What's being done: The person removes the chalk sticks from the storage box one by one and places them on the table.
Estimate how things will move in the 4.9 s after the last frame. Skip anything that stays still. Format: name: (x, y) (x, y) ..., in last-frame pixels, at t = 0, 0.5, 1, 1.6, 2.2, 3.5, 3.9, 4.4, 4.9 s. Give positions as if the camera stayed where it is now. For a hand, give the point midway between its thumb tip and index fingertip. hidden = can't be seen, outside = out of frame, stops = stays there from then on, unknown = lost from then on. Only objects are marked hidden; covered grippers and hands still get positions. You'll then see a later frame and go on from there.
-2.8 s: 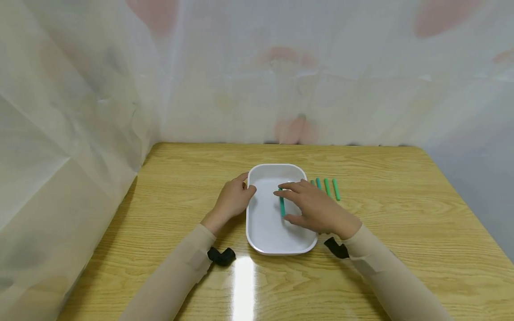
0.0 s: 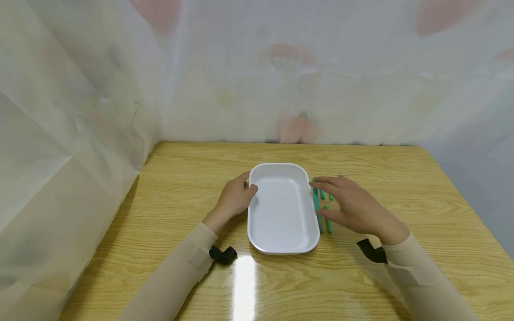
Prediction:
teal chalk stick: (316, 198) (318, 198) (322, 199) (326, 202) (330, 207) (336, 213) (337, 215) stops
right hand: (314, 200) (316, 200) (320, 201) (324, 204) (328, 209) (333, 214) stops

